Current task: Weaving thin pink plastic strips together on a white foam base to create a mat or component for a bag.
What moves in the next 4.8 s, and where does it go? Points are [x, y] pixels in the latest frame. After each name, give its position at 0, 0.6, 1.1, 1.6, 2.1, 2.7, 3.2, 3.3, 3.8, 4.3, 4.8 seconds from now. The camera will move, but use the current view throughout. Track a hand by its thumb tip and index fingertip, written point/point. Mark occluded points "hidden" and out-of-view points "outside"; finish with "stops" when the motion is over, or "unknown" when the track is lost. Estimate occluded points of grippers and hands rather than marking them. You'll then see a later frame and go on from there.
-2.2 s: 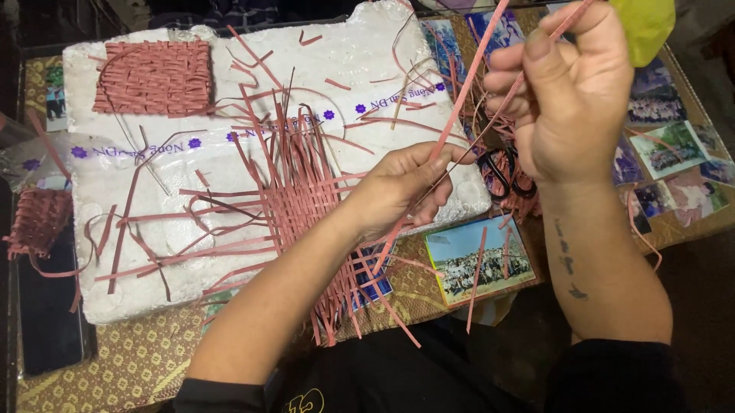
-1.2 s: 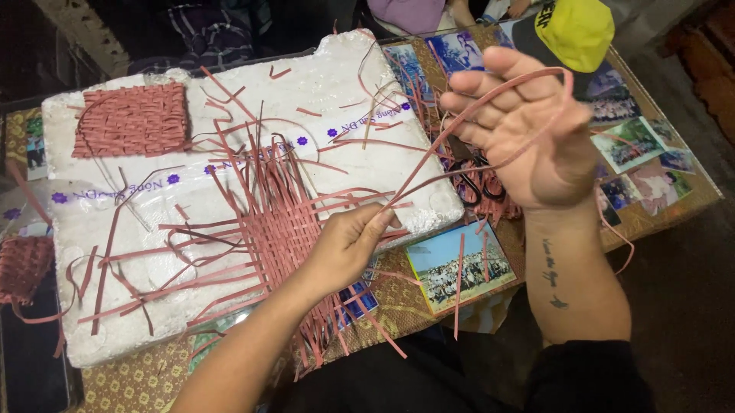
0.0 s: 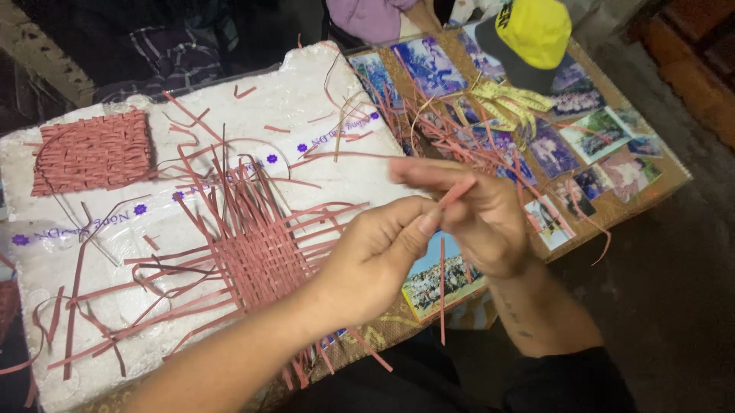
long pink plastic strip: [455, 193] [335, 174] [322, 188] [344, 174] [356, 186] [374, 232] [385, 255] [382, 251] [296, 196] [314, 172] [413, 191]
black-handled scissors: [439, 176] [439, 176] [429, 170] [474, 134] [460, 233] [448, 277] [448, 277] [445, 275] [433, 244] [448, 198] [435, 209]
left hand: [432, 217]/[455, 227] [331, 199]/[355, 208] [314, 210]/[340, 214] [337, 192]/[361, 199] [348, 209]/[369, 191] [354, 254]/[376, 237] [369, 273]/[395, 253] [367, 269]/[392, 252] [293, 225]/[324, 217] [171, 121]/[184, 117] [354, 161]/[358, 163]
right hand: [446, 207]/[420, 171] [455, 213]/[457, 217] [434, 191]/[450, 163] [455, 173]/[490, 135] [539, 273]/[447, 250] [500, 285]/[443, 312] [520, 289]/[445, 302] [538, 300]/[484, 335] [451, 276]/[431, 281] [441, 206]/[461, 203] [555, 216]/[508, 193]

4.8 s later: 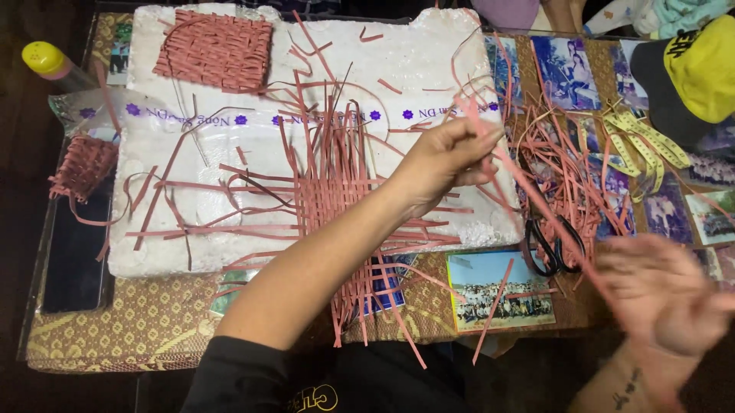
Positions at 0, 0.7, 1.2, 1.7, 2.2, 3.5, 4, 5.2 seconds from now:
long pink plastic strip: [534, 195] [543, 166] [489, 152] [424, 172] [413, 162] [480, 191] [474, 183] [465, 186]
left hand: [494, 140]/[496, 145] [406, 178]/[408, 161] [355, 184]/[360, 175] [358, 184]/[358, 178] [364, 192]/[359, 176] [385, 197]/[400, 196] [372, 216]/[369, 192] [367, 210]/[365, 189]
right hand: [693, 284]/[636, 237] [557, 202]/[557, 179] [510, 160]/[513, 146] [456, 205]/[441, 189] [432, 183]/[433, 174] [386, 205]/[381, 192] [385, 173]/[388, 177] [380, 156]/[382, 159]

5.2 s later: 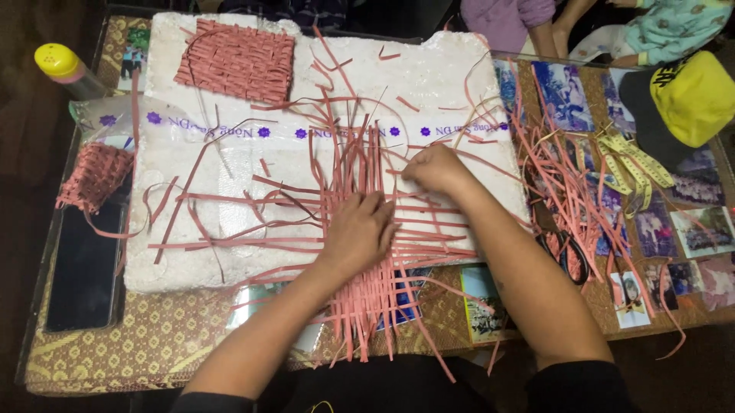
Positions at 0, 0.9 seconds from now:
long pink plastic strip: [488, 204] [503, 208]
left hand: [395, 226]/[391, 206] [383, 119]/[383, 119]
right hand: [405, 173]/[405, 176] [412, 182]/[415, 192]

